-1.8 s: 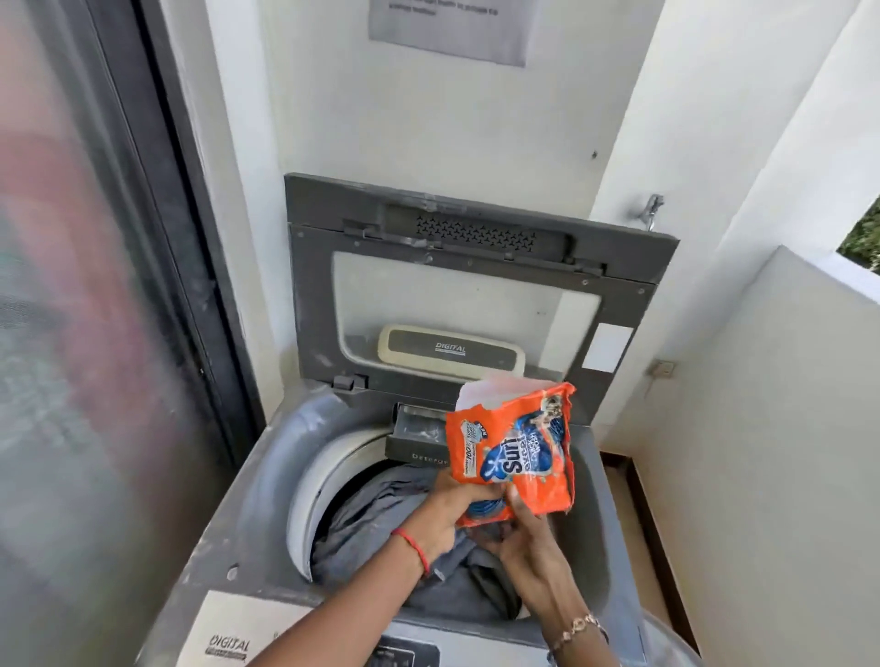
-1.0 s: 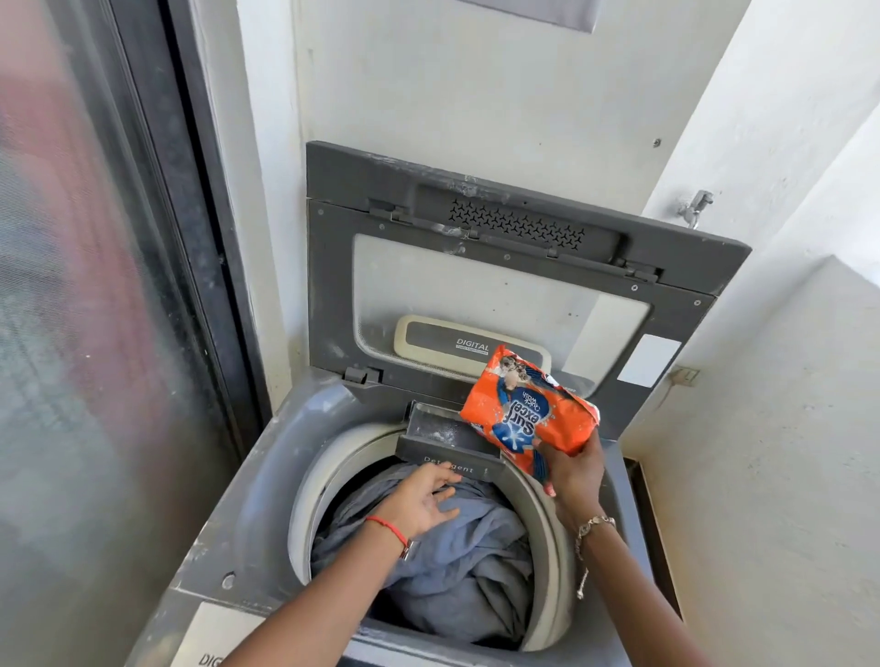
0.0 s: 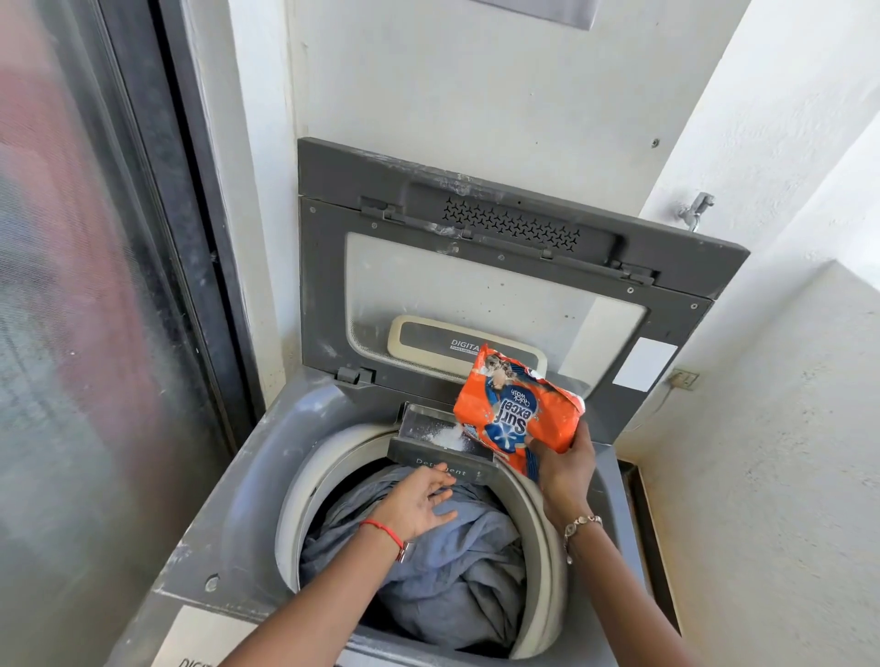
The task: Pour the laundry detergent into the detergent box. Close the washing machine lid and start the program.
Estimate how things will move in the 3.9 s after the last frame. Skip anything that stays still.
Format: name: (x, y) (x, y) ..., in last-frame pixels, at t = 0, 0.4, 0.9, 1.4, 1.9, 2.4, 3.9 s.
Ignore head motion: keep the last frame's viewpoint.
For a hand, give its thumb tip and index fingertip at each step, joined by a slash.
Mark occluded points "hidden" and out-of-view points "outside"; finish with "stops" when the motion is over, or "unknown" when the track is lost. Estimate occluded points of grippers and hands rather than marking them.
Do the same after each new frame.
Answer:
orange detergent packet: (516, 411) (524, 413) (562, 422) (822, 411) outside outside hidden
left hand: (454, 487)/(455, 471) (455, 489)/(455, 472) (504, 475)/(496, 456) (763, 465)/(747, 435) outside outside (423, 478)/(412, 502)
right hand: (530, 437)/(552, 417) (533, 440)/(558, 423) (551, 454)/(565, 443) (850, 502)/(778, 453) outside outside (489, 524)/(481, 523)

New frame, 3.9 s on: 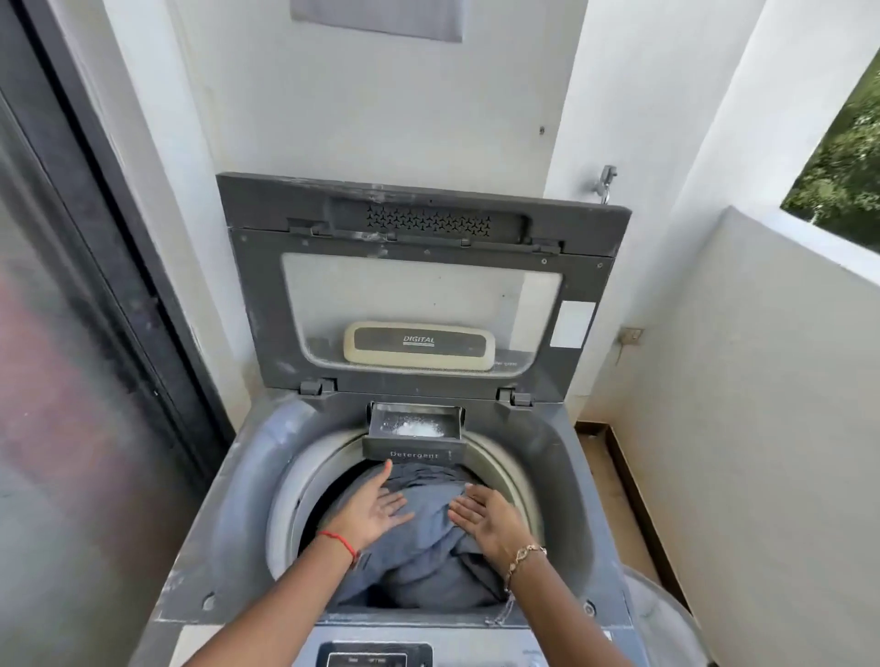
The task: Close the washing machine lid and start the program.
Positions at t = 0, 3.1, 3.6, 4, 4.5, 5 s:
gray detergent drawer: (414, 433) (423, 416) (416, 420) stops
washing machine lid with glass window: (419, 296) (419, 296) (419, 296) (430, 295) (421, 312) (417, 381)
left hand: (396, 466)/(392, 492) (400, 394)/(397, 407) (411, 223)/(423, 154) (422, 232)/(414, 174) (412, 243)/(415, 215) (430, 384)/(415, 342)
right hand: (463, 494)/(455, 495) (450, 407)/(452, 408) (462, 211)/(454, 183) (448, 229)/(452, 192) (442, 248)/(453, 235) (428, 379)/(453, 357)

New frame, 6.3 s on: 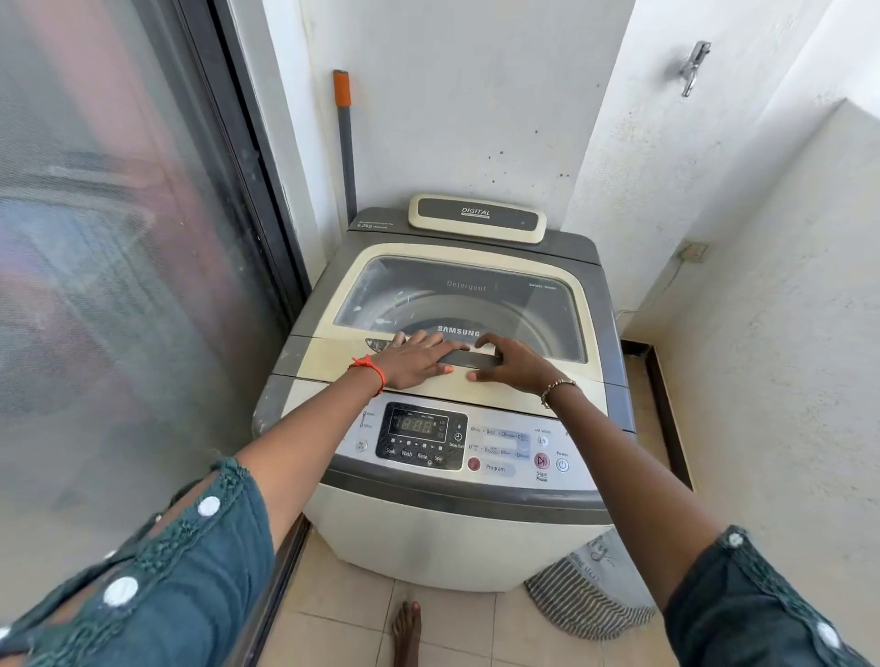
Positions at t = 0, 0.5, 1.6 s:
right hand: (468, 378)/(476, 350) (470, 383)/(483, 352) (553, 461)/(591, 375)

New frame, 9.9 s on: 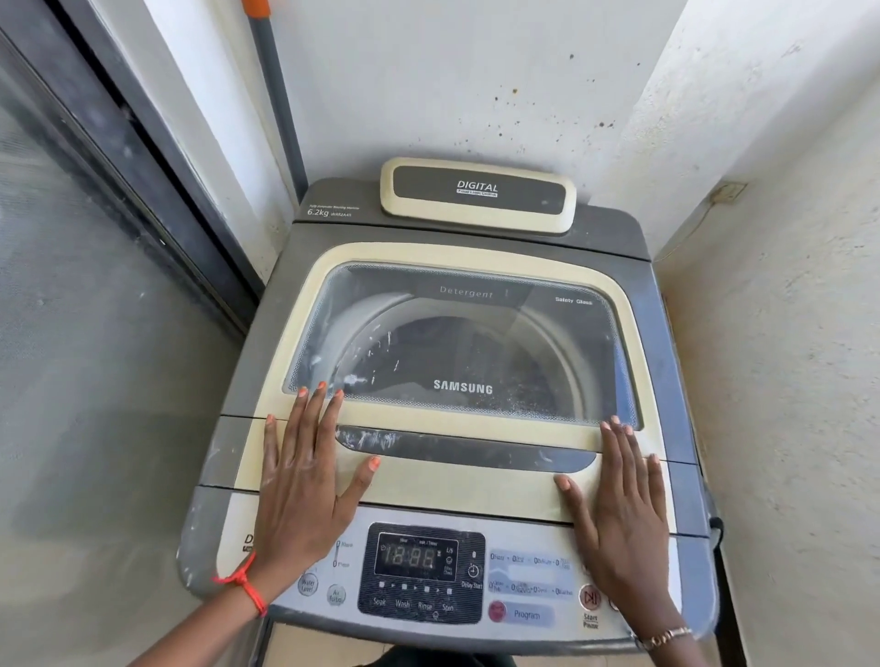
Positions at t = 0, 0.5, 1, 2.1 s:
left hand: (374, 449)/(340, 393) (375, 447)/(340, 392) (374, 449)/(340, 394) (408, 445)/(378, 390)
right hand: (564, 472)/(600, 426) (564, 471)/(599, 426) (564, 471)/(597, 428) (514, 464)/(559, 411)

